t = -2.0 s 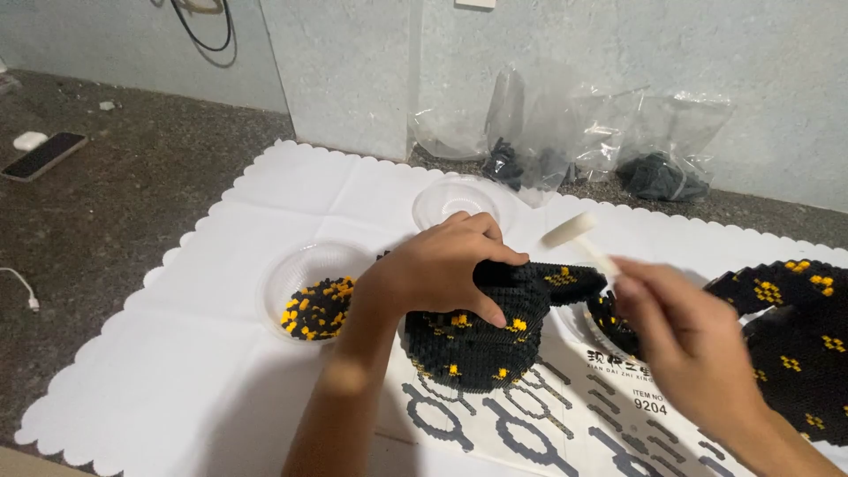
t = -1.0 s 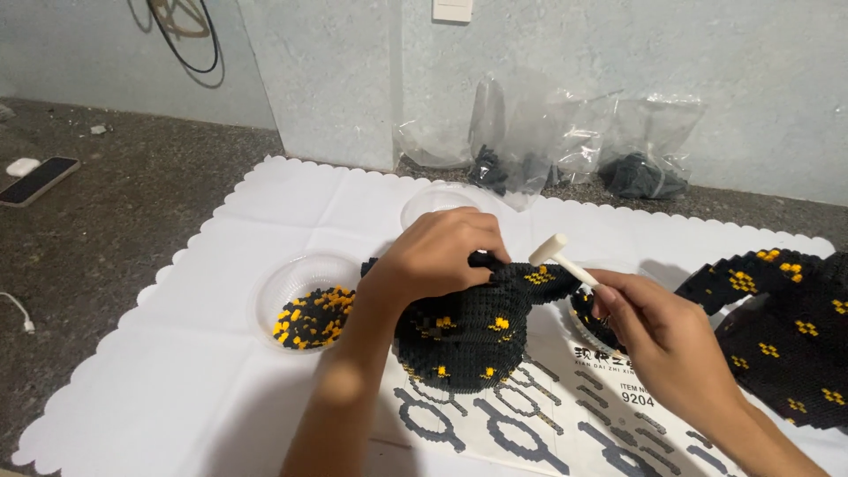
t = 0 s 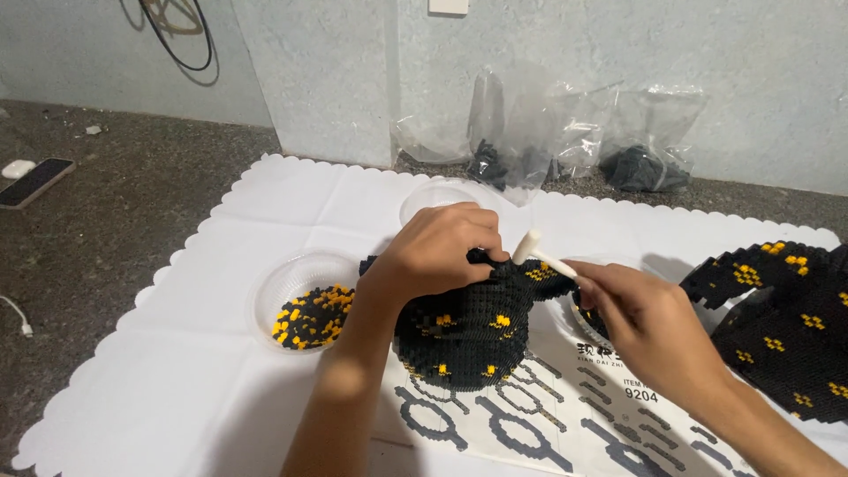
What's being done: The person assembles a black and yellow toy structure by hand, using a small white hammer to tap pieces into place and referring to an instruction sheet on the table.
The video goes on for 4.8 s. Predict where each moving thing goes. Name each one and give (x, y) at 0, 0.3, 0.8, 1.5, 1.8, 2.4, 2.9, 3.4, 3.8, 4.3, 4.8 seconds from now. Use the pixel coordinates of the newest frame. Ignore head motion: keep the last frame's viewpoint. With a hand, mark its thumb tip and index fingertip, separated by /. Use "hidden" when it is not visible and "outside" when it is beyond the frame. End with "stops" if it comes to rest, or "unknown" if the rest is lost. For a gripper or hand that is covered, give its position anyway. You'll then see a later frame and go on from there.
small white hammer: (547, 260) (551, 258) (605, 273) (597, 311) (593, 313) (585, 318) (572, 331) (576, 358) (577, 360) (594, 307) (568, 253)
black and yellow brick toy head with ears: (465, 314) (465, 314) (466, 313) (469, 314) (467, 314) (468, 310) (475, 298) (481, 279) (485, 283) (484, 286) (478, 293)
left hand: (482, 265)/(492, 266) (481, 264)/(491, 267) (485, 272)/(515, 262) (490, 272)/(515, 262) (490, 271)/(514, 263) (489, 271)/(514, 259) (493, 261)/(511, 256) (489, 250)/(506, 247) (487, 256)/(510, 247) (507, 296)/(516, 249) (506, 302)/(516, 258)
right hand: (588, 292)/(561, 264) (593, 291)/(567, 261) (617, 313)/(601, 298) (610, 344)/(593, 323) (605, 346)/(593, 324) (597, 345)/(585, 326) (581, 342)/(559, 346) (578, 364)/(560, 365) (581, 363)/(561, 373) (604, 326)/(598, 304) (604, 286)/(590, 257)

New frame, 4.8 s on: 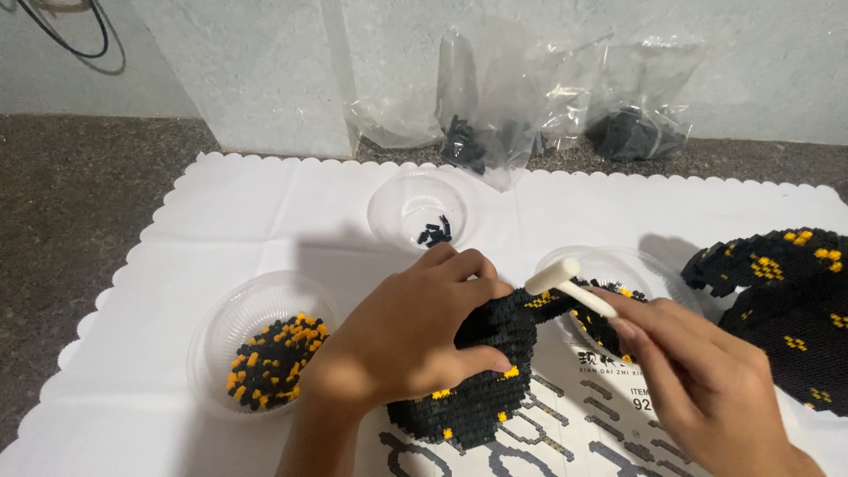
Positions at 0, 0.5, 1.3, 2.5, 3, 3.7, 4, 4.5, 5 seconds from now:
small white hammer: (575, 291) (583, 319) (573, 317) (555, 300) (566, 301) (556, 310) (554, 315) (562, 304) (587, 290)
left hand: (503, 367)/(511, 303) (505, 368)/(505, 301) (506, 368)/(507, 313) (478, 333)/(489, 315) (467, 308)/(489, 310) (469, 313)/(485, 319) (472, 313)/(490, 318) (473, 311)/(480, 326) (496, 318)/(475, 326)
right hand: (624, 336)/(603, 297) (629, 361)/(610, 319) (620, 366)/(601, 317) (620, 355)/(593, 335) (612, 351)/(597, 304) (624, 364)/(596, 339) (608, 367)/(580, 315) (626, 360)/(603, 333) (645, 338)/(622, 311)

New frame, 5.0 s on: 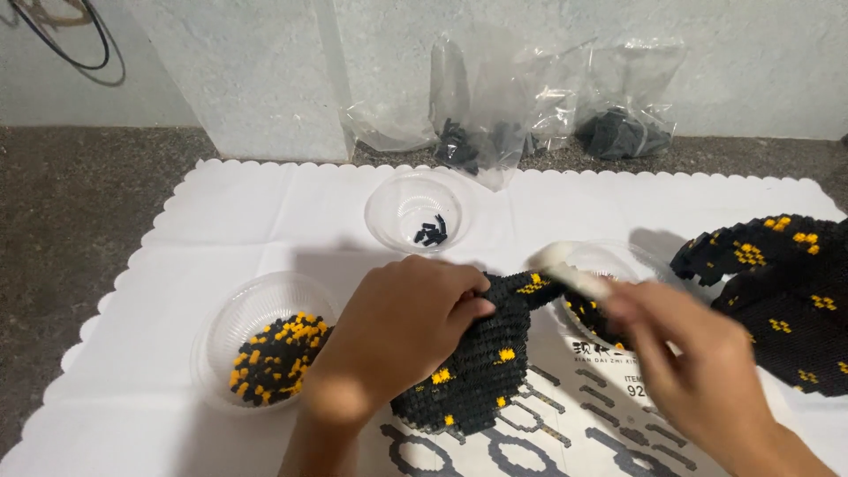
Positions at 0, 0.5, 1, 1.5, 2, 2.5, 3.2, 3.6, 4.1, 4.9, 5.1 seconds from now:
small white hammer: (574, 276) (619, 322) (594, 353) (515, 321) (504, 325) (489, 337) (502, 314) (492, 352) (492, 331) (582, 344) (573, 345)
black and yellow brick toy head with ears: (464, 346) (445, 362) (415, 370) (401, 382) stops
left hand: (488, 302)/(468, 311) (448, 389)/(495, 306) (415, 396)/(475, 334) (401, 398)/(460, 325) (403, 397)/(460, 330) (404, 400)/(450, 345) (405, 399)/(456, 318) (406, 400)/(463, 317) (403, 402)/(459, 336) (440, 353)/(456, 336) (432, 349)/(454, 342)
right hand: (628, 319)/(606, 294) (619, 355)/(586, 361) (597, 392)/(571, 385) (561, 358)/(533, 326) (574, 373)/(540, 357) (535, 378)/(511, 332) (551, 362)/(528, 322) (533, 400)/(513, 347) (559, 369)/(523, 339) (588, 377)/(568, 354) (582, 378)/(565, 356)

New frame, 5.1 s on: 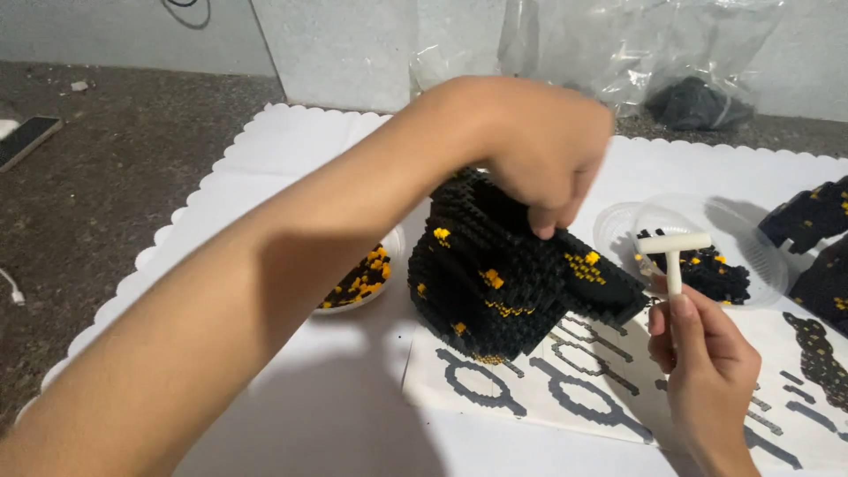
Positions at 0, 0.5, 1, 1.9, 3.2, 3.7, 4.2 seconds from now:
small white hammer: (673, 266) (672, 267) (672, 270) (636, 280) (633, 267) (634, 266) (640, 264)
left hand: (534, 228)/(556, 228) (538, 224)/(550, 222) (533, 224)/(546, 231) (521, 268)/(531, 198) (591, 229)/(531, 192) (563, 225)/(530, 210) (565, 228)/(540, 182)
right hand: (683, 298)/(659, 281) (683, 298)/(657, 280) (683, 299)/(657, 280) (646, 314)/(618, 321) (627, 322)/(597, 338) (624, 326)/(625, 356) (636, 318)/(616, 340)

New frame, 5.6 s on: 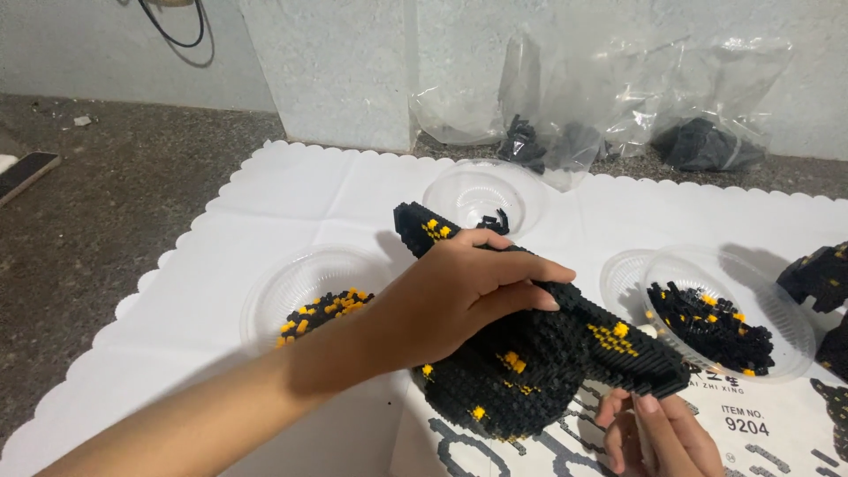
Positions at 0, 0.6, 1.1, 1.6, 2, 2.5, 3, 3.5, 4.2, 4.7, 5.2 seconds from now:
small white hammer: (648, 331) (642, 355) (637, 377) (638, 376) (642, 378) (638, 378) (635, 377) (688, 281) (641, 254) (645, 279) (653, 266)
black and yellow brick toy head with ears: (511, 338) (517, 342) (525, 349) (525, 354) (525, 357) (529, 360) (528, 358) (545, 373) (529, 351) stops
left hand: (546, 300)/(567, 287) (599, 301)/(535, 257) (610, 329)/(546, 264) (599, 330)/(545, 265) (616, 310)/(565, 292) (585, 338)/(551, 268) (585, 331)/(553, 282) (614, 366)/(572, 264) (588, 355)/(548, 244) (592, 359)/(547, 249) (591, 351)/(547, 244)
right hand: (642, 396)/(638, 431) (631, 393)/(607, 409) (647, 391)/(615, 404) (645, 396)/(614, 404) (652, 398)/(616, 402) (645, 396)/(612, 403) (643, 397)/(610, 400) (744, 315)/(691, 310) (713, 284)/(666, 283) (711, 319)/(657, 272) (720, 306)/(673, 263)

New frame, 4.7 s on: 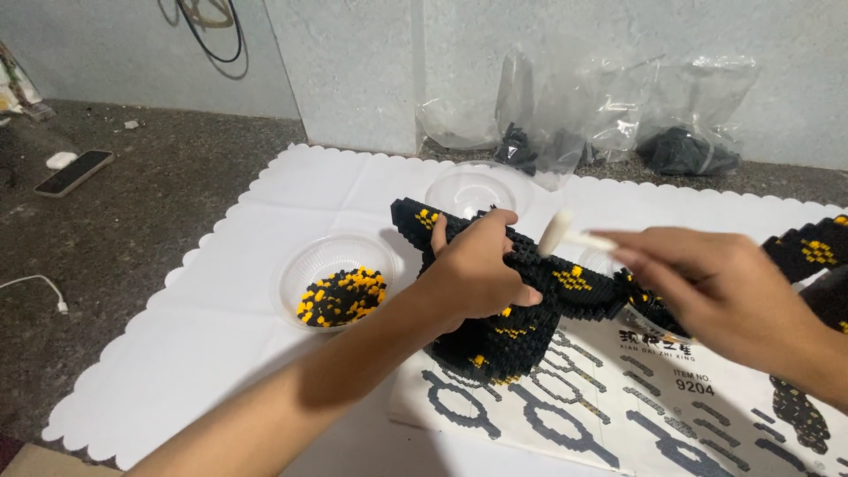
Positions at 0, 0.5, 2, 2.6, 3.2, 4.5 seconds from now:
small white hammer: (580, 238) (588, 229) (572, 261) (582, 257) (585, 256) (580, 240)
left hand: (539, 297)/(514, 221) (540, 292)/(516, 218) (531, 307)/(506, 212) (491, 302)/(506, 221) (513, 300)/(503, 253) (508, 273)/(506, 232)
right hand: (624, 266)/(590, 234) (632, 257)/(604, 228) (621, 289)/(589, 250) (627, 288)/(599, 269) (626, 288)/(595, 268) (623, 271)/(593, 237)

